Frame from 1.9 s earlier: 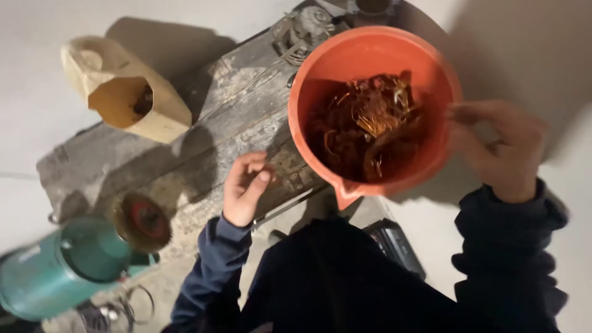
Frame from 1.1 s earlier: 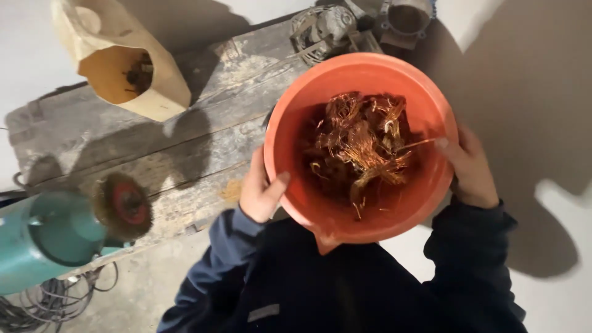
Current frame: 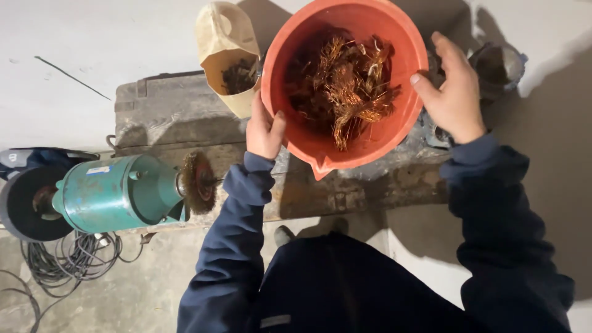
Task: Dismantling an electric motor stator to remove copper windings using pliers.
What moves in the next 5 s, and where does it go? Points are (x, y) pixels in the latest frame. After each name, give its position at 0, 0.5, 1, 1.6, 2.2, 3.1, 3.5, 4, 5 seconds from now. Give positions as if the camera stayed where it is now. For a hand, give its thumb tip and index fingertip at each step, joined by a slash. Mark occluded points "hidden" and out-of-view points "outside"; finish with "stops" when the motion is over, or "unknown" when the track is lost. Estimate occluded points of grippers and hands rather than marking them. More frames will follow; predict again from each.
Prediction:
orange plastic bucket: (344, 83) (341, 59) (331, 40) (335, 4) (342, 64) stops
narrow twisted copper wire bundle: hidden hidden hidden hidden hidden (335, 180) (327, 159) (314, 162) hidden
large tangle of copper wire: (346, 85) (348, 76) (342, 58) stops
left hand: (280, 114)/(261, 87) (277, 80)/(262, 55) (274, 58)/(260, 37) (268, 53)/(254, 38) (275, 187)/(274, 170) (345, 193)/(342, 165) (334, 157)/(324, 144) (300, 162)/(302, 149) (301, 199)/(297, 197)
right hand: (413, 79)/(433, 37) (405, 41)/(409, 26) (397, 21)/(401, 9) (327, 15)/outside (357, 21)/(359, 4) (345, 190)/(338, 176) (334, 162)/(326, 150) (315, 178)/(314, 142) (314, 190)/(316, 188)

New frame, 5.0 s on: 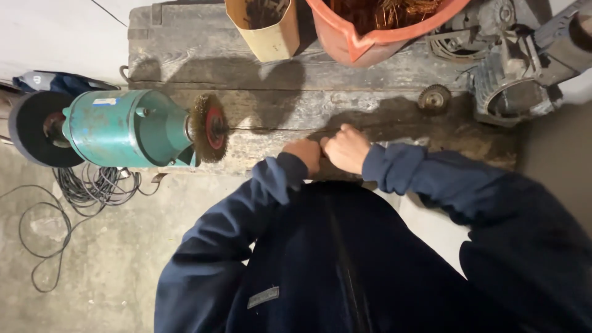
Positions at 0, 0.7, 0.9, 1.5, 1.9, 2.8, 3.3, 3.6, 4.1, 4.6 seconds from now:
narrow twisted copper wire bundle: hidden hidden hidden (359, 152) (402, 120) (414, 106) (414, 106) (414, 106) (414, 106) hidden
folded copper wire wad: hidden hidden hidden hidden hidden outside (456, 51) (356, 119) (350, 119) (376, 135)
left hand: (316, 157)/(312, 155) (333, 159)/(330, 150) (331, 151)/(328, 152) (367, 166)/(363, 162) (342, 155)/(339, 134) (322, 170)/(320, 149) (312, 165)/(315, 147) (346, 136)/(352, 103) (356, 119)/(353, 102) (369, 126)/(375, 116)
right hand: (331, 150)/(334, 148) (328, 181)/(336, 183) (340, 163)/(343, 159) (369, 137)/(379, 134) (425, 123)/(420, 109) outside (487, 64)/(511, 51) (374, 132)/(387, 117) (349, 136)/(356, 131) (361, 131)/(368, 103)

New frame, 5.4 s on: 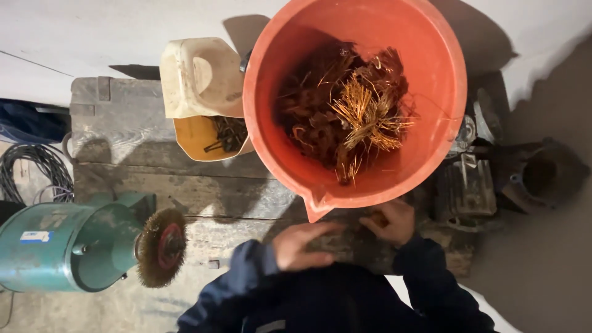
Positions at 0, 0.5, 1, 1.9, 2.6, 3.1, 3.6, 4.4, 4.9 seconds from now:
orange plastic bucket: (354, 100) (354, 100) (353, 89) (375, 157) (374, 167) (379, 163) (371, 165) (368, 175) (364, 187)
folded copper wire wad: (377, 218) (365, 209) stops
large tangle of copper wire: (363, 113) (363, 113) (366, 105) (344, 150) (379, 177) (380, 183) (368, 187) (355, 170) (358, 160)
left hand: (330, 262)/(339, 225) (362, 89)/(331, 51) (379, 141)/(350, 88) (341, 217)/(344, 181) (354, 235)/(364, 152) (349, 228)/(358, 157) (308, 184)/(316, 171) (291, 148)/(293, 125) (280, 144)/(282, 123)
right hand: (362, 219)/(372, 202) (365, 230)/(376, 196) (441, 193)/(448, 179) (340, 170)/(345, 139) (378, 205)/(366, 177) (336, 122)/(332, 117) (351, 170)/(346, 159) (348, 219)/(347, 174) (330, 203)/(338, 174)

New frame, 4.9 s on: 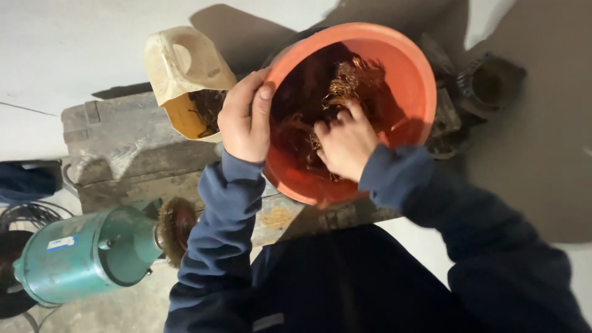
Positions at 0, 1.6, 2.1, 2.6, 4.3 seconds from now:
orange plastic bucket: (348, 115) (332, 88) (319, 82) (317, 78) (336, 81)
large tangle of copper wire: (340, 111) hidden (273, 60) (296, 70) (324, 92)
left hand: (269, 88)/(267, 73) (255, 54)/(248, 33) (233, 57)/(229, 37) (237, 51)/(231, 30) (256, 51)/(250, 27)

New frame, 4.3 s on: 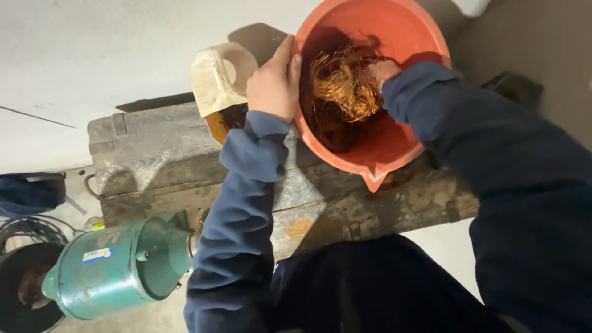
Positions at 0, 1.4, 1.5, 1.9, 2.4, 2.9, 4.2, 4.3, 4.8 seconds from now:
cylindrical laced copper winding: hidden (439, 53) (436, 65) (454, 59) (490, 39) (435, 246) outside outside (299, 314)
left hand: (298, 56)/(292, 34) (296, 21)/(291, 6) (348, 6)/outside (456, 50)/(429, 42) (455, 78)/(474, 61) (438, 286)/(443, 278) outside/(285, 327) outside/(297, 327) outside/(315, 305)
right hand: (377, 81)/(380, 82) (455, 80)/(400, 56) (459, 89)/(411, 69) (467, 109)/(439, 88) (489, 138)/(513, 101) (417, 258)/(392, 210) outside/(288, 310) outside/(289, 314) outside/(298, 284)

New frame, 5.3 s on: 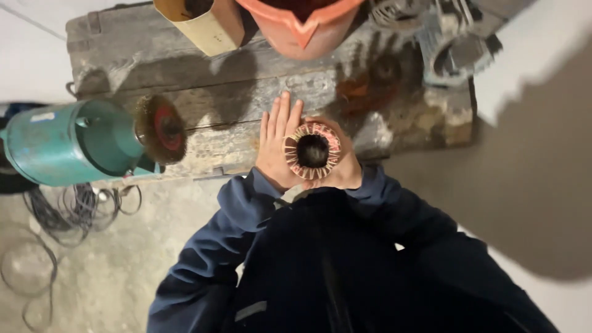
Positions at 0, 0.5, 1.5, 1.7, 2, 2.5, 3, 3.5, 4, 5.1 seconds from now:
cylindrical laced copper winding: (313, 151) (317, 123) (254, 146) (262, 134) (265, 141) (241, 141) (239, 127) (246, 118) (229, 105) (267, 122)
left hand: (321, 158)/(296, 101) (337, 165)/(291, 87) (276, 166)/(273, 133) (276, 165)/(256, 114) (287, 165)/(276, 121) (264, 155)/(262, 126) (257, 137)/(258, 111) (253, 134)/(256, 110) (237, 99)/(243, 93) (254, 109)/(255, 103)
right hand: (305, 188)/(314, 117) (322, 156)/(313, 93) (248, 177)/(238, 118) (251, 168)/(256, 109) (267, 182)/(268, 103) (249, 158)/(250, 92) (245, 153)/(230, 106) (250, 134)/(247, 105) (239, 120)/(237, 83) (275, 132)/(279, 107)

